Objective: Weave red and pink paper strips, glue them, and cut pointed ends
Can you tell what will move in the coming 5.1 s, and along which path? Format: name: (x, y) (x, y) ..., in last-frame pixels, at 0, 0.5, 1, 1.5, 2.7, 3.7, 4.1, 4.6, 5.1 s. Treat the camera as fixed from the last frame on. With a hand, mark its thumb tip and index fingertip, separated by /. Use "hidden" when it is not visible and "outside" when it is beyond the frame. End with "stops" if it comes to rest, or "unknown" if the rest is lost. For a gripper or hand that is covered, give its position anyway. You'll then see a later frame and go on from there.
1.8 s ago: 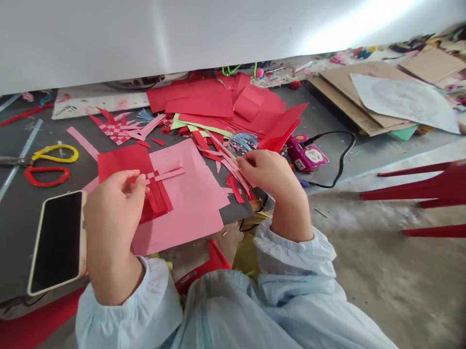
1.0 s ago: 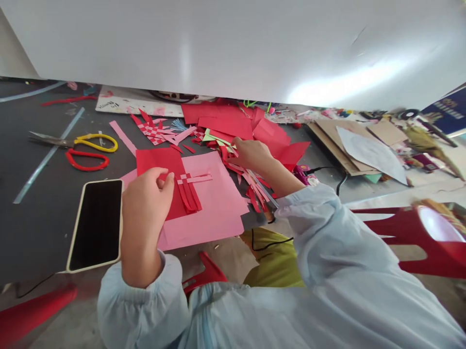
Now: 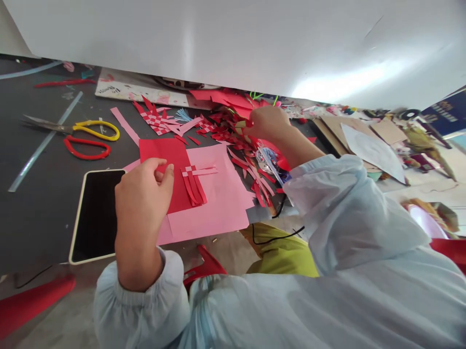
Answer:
folded pink paper strip: hidden hidden hidden hidden hidden hidden (216, 162) (211, 167) (210, 181)
stack of red paper sheets: (232, 102) (232, 101) (234, 115) stops
light green paper strips: (241, 126) (241, 125) (228, 131) stops
left hand: (168, 167)/(166, 164) (166, 168)/(164, 166) (167, 168)/(165, 165) (170, 170)/(166, 166) (151, 186)/(148, 184) (217, 182)/(228, 174) (210, 165)/(214, 162) (211, 161)/(205, 167) (209, 184)/(203, 173)
right hand: (243, 129)/(251, 125) (242, 128)/(252, 126) (231, 142)/(236, 136) (232, 142)/(232, 141) (196, 121)/(195, 122) (214, 157)/(216, 133) (218, 159)/(210, 156) (212, 172)/(201, 169) (218, 173)/(211, 172)

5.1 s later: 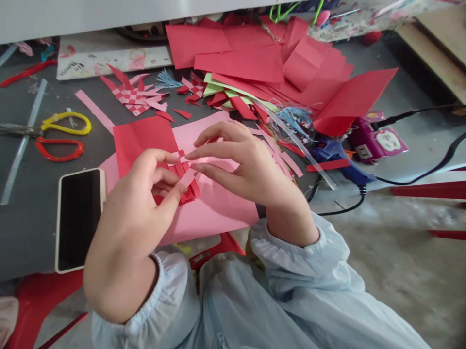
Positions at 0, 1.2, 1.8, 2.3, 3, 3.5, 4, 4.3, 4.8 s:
folded pink paper strip: (187, 177) (184, 179) (187, 197) (192, 195) (207, 200) (209, 202) (214, 200) stops
left hand: (187, 181)/(178, 166) (170, 189)/(173, 178) (168, 198)/(171, 203) (167, 198)/(171, 204) (170, 207)/(188, 204) (169, 207)/(187, 204) (178, 200)/(197, 194) (178, 203)/(197, 200) (190, 193)/(199, 184)
right hand: (198, 165)/(188, 165) (201, 176)/(196, 171) (201, 189)/(203, 191) (200, 200)/(196, 196) (219, 189)/(221, 198) (221, 191)/(224, 200) (225, 190)/(230, 200) stops

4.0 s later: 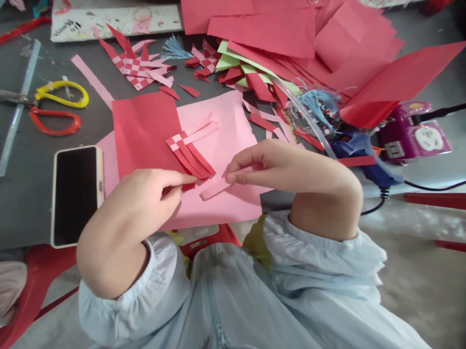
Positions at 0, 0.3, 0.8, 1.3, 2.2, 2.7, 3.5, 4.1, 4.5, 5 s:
folded pink paper strip: (214, 189) (214, 191) (214, 191) (216, 192) (209, 191) (205, 181) (201, 177) (191, 171) (191, 170) (190, 163)
left hand: (176, 186)/(197, 181) (175, 188)/(196, 188) (189, 179)/(199, 171) (189, 180)/(185, 172) (189, 177)/(177, 172) (171, 166)/(175, 166) (174, 162)/(177, 166) (173, 164)/(176, 167) (177, 164)/(178, 167) (176, 174)/(182, 163)
right hand: (227, 179)/(231, 190) (227, 179)/(229, 191) (227, 179)/(230, 190) (230, 179)/(232, 190) (222, 178)/(225, 190) (218, 173)/(222, 184) (212, 169)/(218, 180) (202, 163)/(208, 177) (199, 161)/(205, 178) (202, 158)/(203, 168)

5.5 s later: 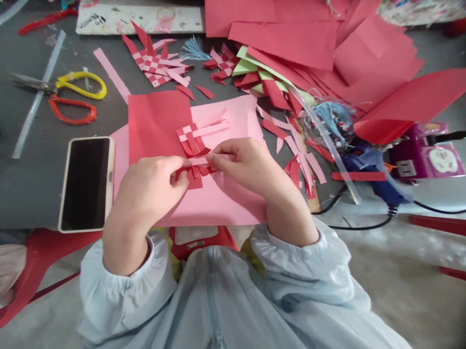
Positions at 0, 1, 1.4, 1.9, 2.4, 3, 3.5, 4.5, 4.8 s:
folded pink paper strip: (197, 161) (196, 159) (199, 157) (201, 157) (201, 152) (207, 157) stops
left hand: (181, 174)/(186, 168) (186, 180)/(193, 173) (193, 178)/(202, 164) (190, 186)/(197, 166) (193, 186)/(201, 166) (193, 188)/(199, 171) (195, 189)/(202, 172) (197, 190)/(203, 170) (199, 189)/(204, 168)
right hand: (211, 156)/(209, 166) (208, 153)/(209, 162) (209, 153)/(208, 163) (210, 131)/(208, 154) (216, 124)/(203, 146) (209, 158)/(209, 141) (209, 149)/(207, 139) (231, 122)/(213, 141) (230, 121)/(212, 141)

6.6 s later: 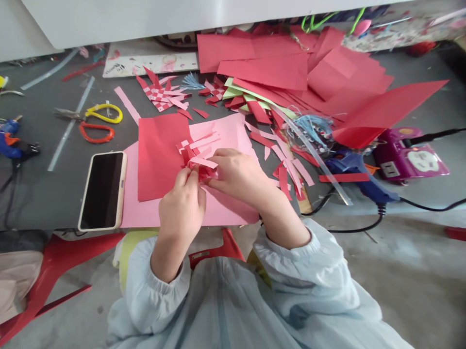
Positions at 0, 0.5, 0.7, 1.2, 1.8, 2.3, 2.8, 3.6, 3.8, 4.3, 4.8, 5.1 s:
left hand: (196, 187)/(196, 172) (194, 186)/(196, 171) (195, 186)/(196, 172) (194, 186)/(196, 176) (192, 190)/(198, 178) (199, 189)/(198, 171) (203, 187)/(202, 176) (199, 188)/(200, 169) (199, 188)/(206, 182) (198, 188)/(205, 180) (186, 187)/(192, 170) (181, 186)/(187, 169)
right hand: (206, 176)/(207, 175) (214, 168)/(207, 168) (210, 175)/(203, 169) (211, 164)/(207, 168) (216, 165)/(209, 163) (207, 161)/(207, 162) (205, 157)/(198, 156) (224, 160)/(214, 140) (228, 163)/(211, 140) (223, 167)/(207, 146) (220, 164)/(208, 148) (221, 162)/(210, 146)

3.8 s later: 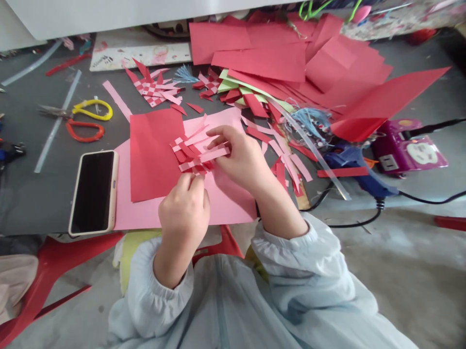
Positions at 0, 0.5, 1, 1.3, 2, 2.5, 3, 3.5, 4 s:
folded pink paper strip: (204, 158) (201, 160) (200, 160) (200, 159) (201, 159) (196, 151) (193, 147) stops
left hand: (195, 187)/(201, 180) (194, 187)/(201, 179) (181, 186)/(187, 168) (176, 186)/(182, 168) (189, 187)/(194, 170) (191, 185)/(191, 166) stops
right hand: (224, 160)/(206, 137) (218, 164)/(202, 142) (216, 161)/(203, 145) (217, 159)/(205, 143) (215, 159)/(204, 143) (207, 153)/(202, 139) (205, 175)/(200, 167) (202, 176)/(197, 167) (203, 175)/(200, 171)

